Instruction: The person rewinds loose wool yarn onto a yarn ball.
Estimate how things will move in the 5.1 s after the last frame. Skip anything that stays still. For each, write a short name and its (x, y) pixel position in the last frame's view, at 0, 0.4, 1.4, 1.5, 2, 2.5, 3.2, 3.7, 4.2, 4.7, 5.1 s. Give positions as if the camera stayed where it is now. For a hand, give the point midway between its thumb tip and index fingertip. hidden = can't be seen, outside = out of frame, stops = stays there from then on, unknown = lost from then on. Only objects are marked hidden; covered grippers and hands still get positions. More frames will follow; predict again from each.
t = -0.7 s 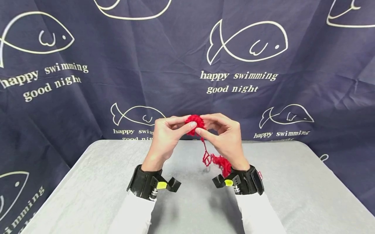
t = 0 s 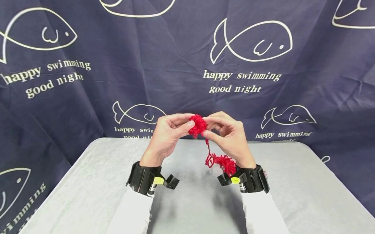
red yarn ball: (197, 125) (201, 128) (197, 131) (196, 131) (192, 126) (189, 122) (181, 115) (193, 129) (206, 144) (199, 134) (186, 119)
left hand: (193, 120) (196, 122) (198, 129) (196, 128) (190, 124) (187, 121) (179, 111) (194, 127) (206, 144) (197, 132) (181, 115)
right hand: (202, 128) (202, 128) (198, 132) (198, 132) (200, 131) (197, 131) (191, 138) (198, 140) (213, 125) (223, 117) (207, 135)

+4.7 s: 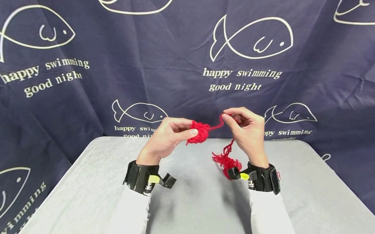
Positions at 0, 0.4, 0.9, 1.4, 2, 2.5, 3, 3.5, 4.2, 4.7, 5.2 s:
red yarn ball: (199, 132) (185, 117) (187, 115) (200, 131) (208, 134) (195, 119) (185, 110) (182, 109) (209, 138) (205, 129) (188, 111)
loose tangle of red yarn: (227, 163) (226, 163) (228, 171) (228, 163) (227, 161) (223, 161) (222, 163) (223, 170) (227, 162) (224, 162) (224, 167)
left hand: (197, 131) (181, 114) (187, 114) (200, 133) (204, 135) (190, 118) (179, 110) (180, 110) (206, 140) (200, 129) (184, 112)
right hand: (222, 115) (207, 133) (192, 147) (209, 127) (212, 121) (201, 128) (196, 139) (199, 155) (223, 115) (205, 125) (194, 140)

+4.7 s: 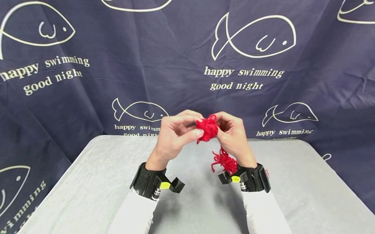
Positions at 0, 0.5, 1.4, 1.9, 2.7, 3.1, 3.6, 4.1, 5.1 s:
red yarn ball: (207, 129) (189, 110) (206, 137) (192, 112) (204, 127) (214, 135) (194, 111) (195, 115) (201, 123)
left hand: (201, 128) (186, 111) (201, 137) (185, 112) (202, 128) (208, 136) (189, 111) (192, 116) (193, 122)
right hand: (207, 125) (196, 140) (214, 120) (199, 129) (213, 122) (217, 118) (198, 131) (202, 131) (209, 123)

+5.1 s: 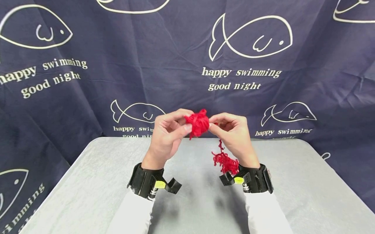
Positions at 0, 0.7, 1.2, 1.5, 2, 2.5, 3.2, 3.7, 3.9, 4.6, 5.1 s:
red yarn ball: (198, 124) (189, 114) (201, 132) (207, 142) (192, 115) (192, 119) (205, 142) (189, 113) (188, 112) (203, 139) (197, 123)
left hand: (190, 123) (187, 115) (199, 133) (202, 142) (185, 115) (189, 119) (199, 141) (181, 113) (183, 113) (198, 139) (189, 123)
right hand: (206, 124) (194, 135) (220, 114) (218, 113) (193, 135) (201, 129) (213, 119) (194, 134) (192, 138) (210, 121) (198, 130)

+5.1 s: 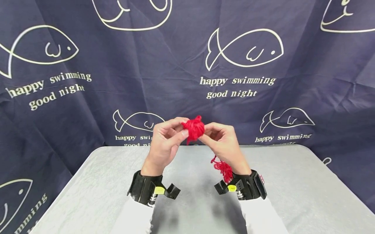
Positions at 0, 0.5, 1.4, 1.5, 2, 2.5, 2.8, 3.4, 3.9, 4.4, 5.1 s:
red yarn ball: (194, 129) (186, 123) (195, 141) (190, 132) (179, 117) (196, 136) (205, 148) (185, 119) (183, 117) (196, 128) (206, 136)
left hand: (187, 128) (183, 124) (188, 140) (181, 132) (174, 117) (193, 137) (200, 149) (176, 119) (179, 119) (194, 130) (202, 140)
right hand: (196, 135) (193, 143) (203, 129) (199, 133) (193, 150) (209, 128) (214, 123) (195, 138) (193, 145) (208, 130) (217, 123)

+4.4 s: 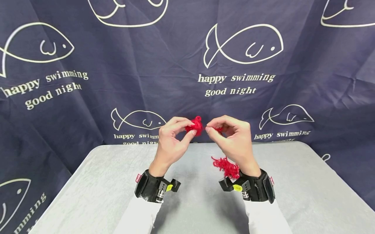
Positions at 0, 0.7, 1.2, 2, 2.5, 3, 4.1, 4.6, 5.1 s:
red yarn ball: (195, 126) (205, 135) (205, 134) (190, 119) (189, 118) (183, 118) (186, 119) (192, 126) (197, 135)
left hand: (193, 129) (201, 138) (199, 136) (182, 118) (183, 117) (176, 111) (182, 118) (188, 125) (192, 134)
right hand: (207, 128) (216, 121) (213, 122) (193, 132) (189, 134) (190, 135) (193, 137) (201, 135) (204, 134)

